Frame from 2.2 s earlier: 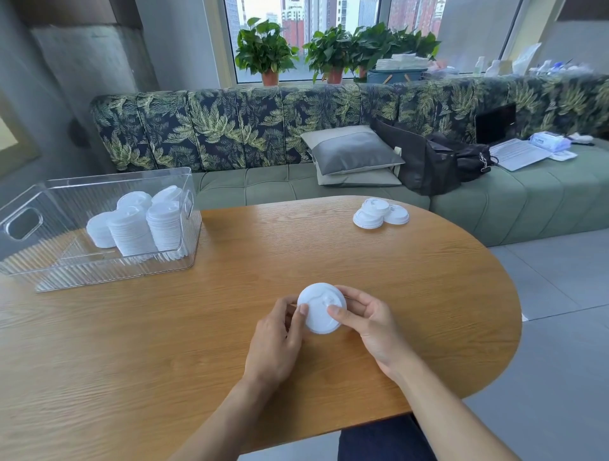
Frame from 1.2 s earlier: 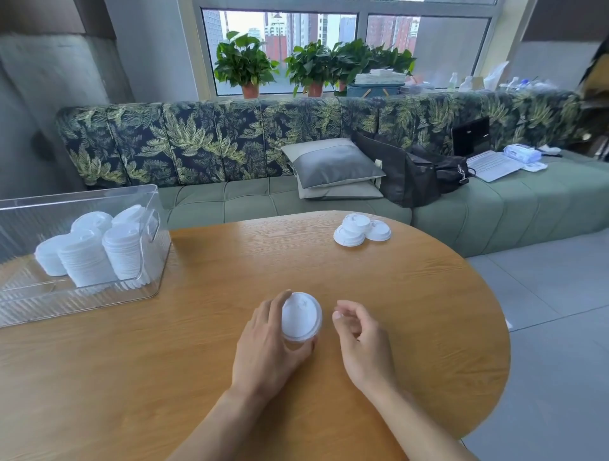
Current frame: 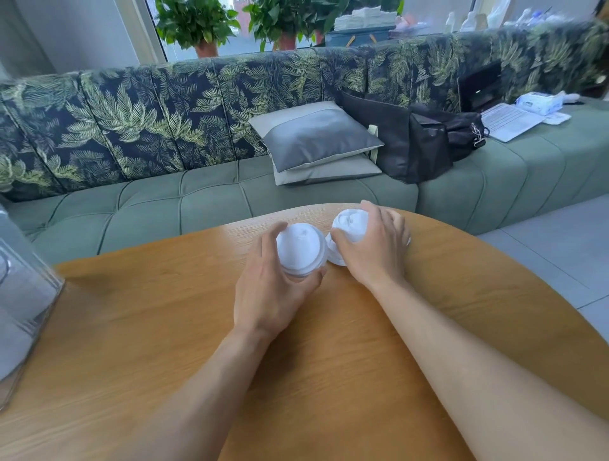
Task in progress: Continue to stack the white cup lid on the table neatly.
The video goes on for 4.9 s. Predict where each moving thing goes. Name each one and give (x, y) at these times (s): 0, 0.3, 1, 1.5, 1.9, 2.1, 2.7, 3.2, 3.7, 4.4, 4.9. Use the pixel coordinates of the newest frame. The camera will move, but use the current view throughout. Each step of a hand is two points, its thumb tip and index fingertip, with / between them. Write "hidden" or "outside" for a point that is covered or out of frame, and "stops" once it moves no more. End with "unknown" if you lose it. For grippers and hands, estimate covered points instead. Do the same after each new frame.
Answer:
stack of white cup lids: (300, 249) (287, 266) outside outside outside outside outside outside outside outside outside
white cup lid: (351, 224) (351, 246) (318, 434) outside outside hidden hidden hidden hidden hidden hidden
left hand: (324, 270)/(286, 225) (315, 286)/(268, 239) outside/(183, 432) outside outside outside outside outside outside outside outside/(247, 421)
right hand: (338, 227)/(365, 203) (322, 250)/(364, 216) (348, 386)/(336, 392) outside/(311, 451) outside/(283, 444) outside/(276, 450) outside outside outside outside/(274, 452) (297, 445)/(307, 417)

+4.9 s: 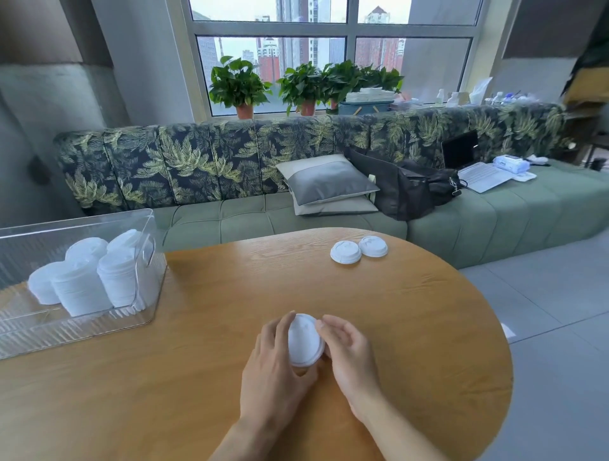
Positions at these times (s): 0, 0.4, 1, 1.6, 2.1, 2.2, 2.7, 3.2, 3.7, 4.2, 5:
stack of white cup lids: (304, 340) (323, 301) (336, 266) (337, 283) (313, 329) (305, 340) (285, 361) (286, 362) (283, 360) (283, 363) (303, 358)
white cup lid: (373, 246) (373, 246) (373, 244) (386, 260) (359, 310) (355, 328) (336, 347) (321, 346) (307, 338) (299, 344) hidden
left hand: (322, 367)/(295, 312) (334, 322)/(311, 276) (346, 284)/(328, 248) (350, 302)/(326, 263) (333, 351)/(299, 303) (326, 363)/(291, 313) (309, 387)/(266, 332) (314, 385)/(269, 330) (310, 382)/(266, 331) (314, 388)/(269, 333) (310, 380)/(279, 332)
right hand: (317, 324)/(321, 320) (373, 282)/(373, 273) (365, 244)/(387, 242) (375, 269)/(393, 249) (351, 318)/(368, 295) (353, 320)/(361, 306) (335, 357)/(331, 344) (334, 330)/(316, 331) (316, 349)/(319, 345) (312, 359)/(312, 355) (314, 341)/(301, 342)

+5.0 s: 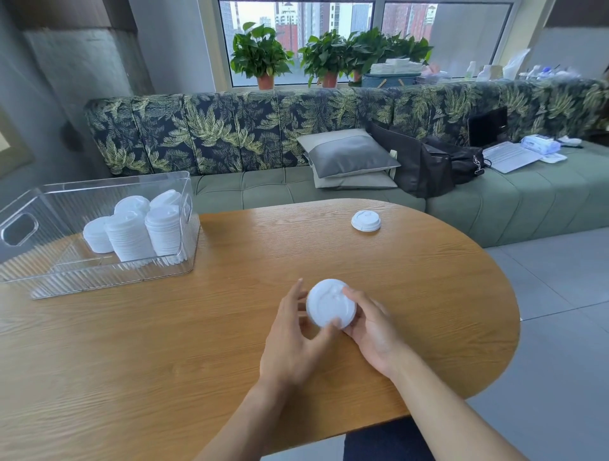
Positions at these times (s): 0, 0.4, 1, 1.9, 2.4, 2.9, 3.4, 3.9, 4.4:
stack of white cup lids: (330, 303) (328, 316) (327, 310) (328, 242) (327, 228) (319, 237) (300, 281) (303, 297) (321, 308)
white cup lid: (365, 221) (365, 221) (365, 221) (365, 221) (366, 218) (360, 238) (351, 285) (344, 296) (335, 289)
left hand: (338, 318)/(309, 281) (314, 299)/(317, 302) (309, 297)/(309, 297) (342, 259)/(319, 225) (342, 243)/(318, 215) (336, 250)/(307, 224) (322, 299)/(284, 266) (328, 320)/(288, 275) (336, 334)/(310, 283)
right hand: (341, 289)/(328, 292) (330, 294)/(319, 298) (335, 293)/(323, 295) (371, 242)/(377, 231) (354, 219)/(375, 213) (346, 243)/(364, 226) (334, 287)/(355, 264) (354, 285)/(349, 274) (345, 286)/(339, 278)

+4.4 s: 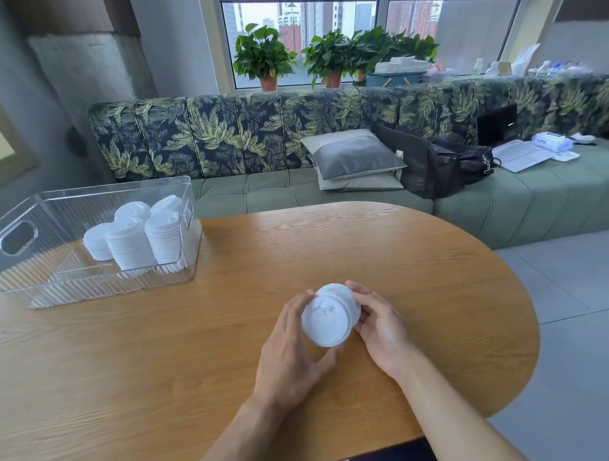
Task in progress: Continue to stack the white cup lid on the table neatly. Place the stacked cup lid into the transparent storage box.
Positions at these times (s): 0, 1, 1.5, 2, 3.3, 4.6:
stack of white cup lids: (326, 320) (325, 311) (319, 320) (316, 319) (164, 340) (97, 224)
left hand: (343, 348)/(314, 294) (345, 339)/(306, 291) (302, 302)/(306, 306) (299, 303)/(299, 306) (186, 353)/(151, 335) (104, 238)/(85, 212)
right hand: (351, 296)/(345, 288) (337, 309)/(335, 290) (330, 313)/(321, 297) (326, 307)/(317, 298) (158, 334)/(176, 321) (101, 289)/(97, 296)

